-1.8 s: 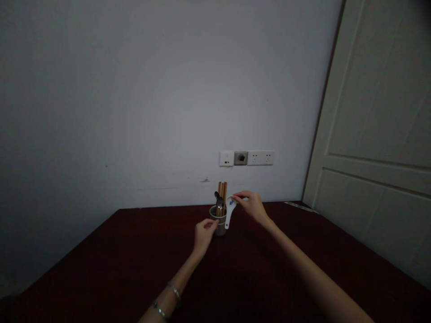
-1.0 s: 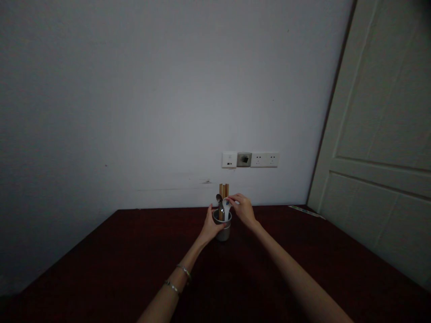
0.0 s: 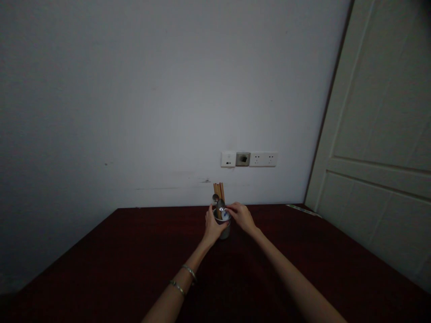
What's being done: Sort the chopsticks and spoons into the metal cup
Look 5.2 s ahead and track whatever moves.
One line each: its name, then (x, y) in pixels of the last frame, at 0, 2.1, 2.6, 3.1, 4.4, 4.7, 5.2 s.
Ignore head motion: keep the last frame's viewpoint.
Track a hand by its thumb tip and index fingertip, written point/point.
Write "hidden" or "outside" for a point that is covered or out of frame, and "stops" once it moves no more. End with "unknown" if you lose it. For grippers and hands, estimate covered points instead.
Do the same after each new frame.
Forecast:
metal cup: (224, 228) (223, 238) (223, 238) (223, 238) (224, 225) stops
left hand: (227, 222)/(213, 205) (223, 267)/(225, 263) (245, 289)/(248, 292) (228, 259)/(230, 264) (227, 226)/(211, 207) (229, 226)/(219, 210) (224, 228)/(218, 212)

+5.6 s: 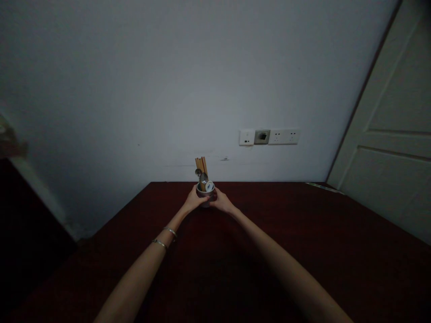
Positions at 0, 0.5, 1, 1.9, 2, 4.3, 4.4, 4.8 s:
metal cup: (206, 196) (162, 205) (157, 207) stops
white ceramic spoon: (209, 187) (166, 195) (161, 198) stops
long thin metal spoon: hidden hidden hidden (146, 183) (147, 183) (138, 214) stops
left hand: (208, 198)/(203, 185) (164, 208)/(160, 194) (159, 210)/(156, 197) (152, 194)/(159, 189) (154, 191)/(158, 189) (152, 206)/(145, 209) stops
right hand: (209, 204)/(208, 187) (162, 215)/(165, 198) (157, 215)/(162, 199) (158, 214)/(164, 198) (158, 215)/(164, 198) (158, 185)/(158, 184) (158, 183)/(159, 184) (156, 176)/(156, 177)

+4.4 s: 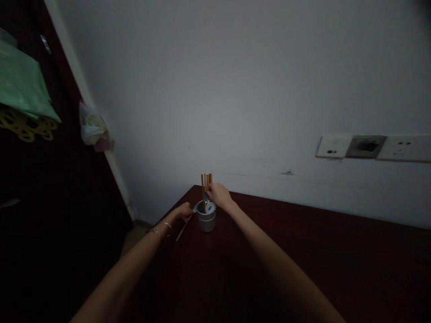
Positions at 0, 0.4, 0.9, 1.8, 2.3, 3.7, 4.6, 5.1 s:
white ceramic spoon: (210, 208) (210, 208) (210, 208) (210, 208) (210, 205) (199, 259) stops
metal spoon with shaped handle: (206, 193) (206, 195) (223, 174) (236, 208) (236, 209) (234, 212) stops
left hand: (198, 214)/(191, 216) (198, 216)/(191, 217) (199, 214)/(196, 215) (211, 205)/(208, 206) (210, 199)/(208, 202) (193, 261)/(183, 269) (206, 191)/(205, 189) (209, 192)/(209, 192)
right hand: (209, 191)/(208, 192) (207, 184)/(208, 184) (239, 165)/(239, 166) (250, 209)/(249, 207) (249, 202)/(249, 199) (212, 255)/(208, 259) (221, 200)/(222, 198) (210, 191)/(209, 193)

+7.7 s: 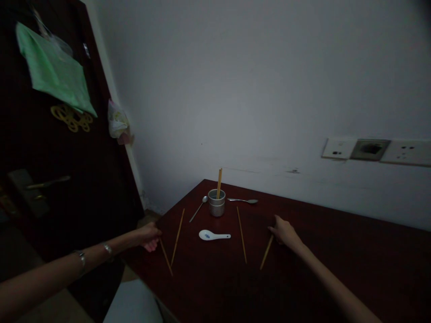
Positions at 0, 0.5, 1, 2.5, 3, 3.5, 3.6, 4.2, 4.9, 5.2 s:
wooden chopstick: (178, 236) (181, 235) hidden (187, 234) stops
wooden chopstick: (166, 255) (178, 260) hidden (176, 259) stops
wooden chopstick: (268, 247) (251, 270) (248, 276) (256, 264) stops
wooden chopstick: hidden hidden hidden (219, 182) (201, 170) (202, 189) (203, 192) stops
wooden chopstick: hidden hidden hidden (220, 185) (245, 164) (249, 196) (248, 196) (238, 193) stops
left hand: (164, 234)/(158, 240) (175, 237)/(169, 245) unknown
right hand: (270, 227)/(273, 220) (264, 243)/(264, 227) (262, 248)/(263, 228) (220, 180)/(220, 181) (244, 163)/(242, 162) (242, 190)/(241, 192) (241, 190)/(240, 191) (231, 186)/(229, 185) (241, 219)/(238, 208) (249, 220)/(249, 207)

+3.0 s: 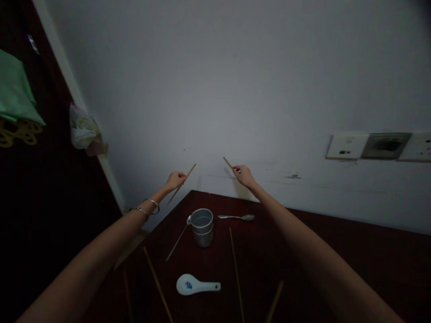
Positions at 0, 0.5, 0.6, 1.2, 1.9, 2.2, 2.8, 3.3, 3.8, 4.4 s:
white ceramic spoon: (195, 285) (195, 285) (195, 285) (195, 285) (195, 285) (195, 285) (196, 287) (201, 296) (196, 287) (196, 287)
metal spoon with shaped handle: (237, 217) (237, 217) (237, 217) (237, 217) (237, 217) (237, 217) (234, 218) (228, 215) (227, 218) (225, 223)
wooden chopstick: (236, 274) (236, 274) (236, 274) (236, 274) (240, 285) (238, 286) (239, 293) (239, 293) (239, 293) (245, 278)
wooden chopstick: (182, 184) (186, 206) (187, 210) stops
wooden chopstick: (236, 170) (243, 207) (243, 207) (231, 205) stops
right hand: (234, 171)/(232, 169) (235, 203)/(234, 205) (233, 203)/(233, 204) (222, 200)/(219, 198) (235, 249)/(230, 231) (245, 248)/(244, 229) (241, 221)/(237, 218) (232, 217)/(231, 212) unknown

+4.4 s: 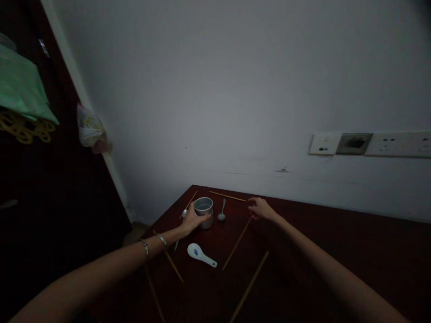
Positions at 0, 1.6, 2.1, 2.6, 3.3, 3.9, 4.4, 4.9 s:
metal cup: (204, 213) (204, 200) (208, 207) stops
wooden chopstick: (154, 293) (154, 293) (154, 293) (154, 293) (154, 293) (153, 296) (162, 273) (170, 250)
wooden chopstick: (238, 241) (241, 248) (241, 248) (241, 248) (241, 248) (233, 251) (235, 251) (260, 237)
left hand: (209, 216)/(200, 201) (234, 207)/(228, 206) (332, 274)/(317, 253) (328, 273)/(311, 252) (213, 201)/(211, 206) (154, 261)/(146, 266) unknown
right hand: (249, 209)/(246, 202) (391, 296)/(381, 275) (379, 301)/(374, 280) (381, 300)/(373, 280) (256, 225)/(259, 231) (239, 230)/(243, 227) (241, 231)/(243, 226) (258, 221)/(262, 221)

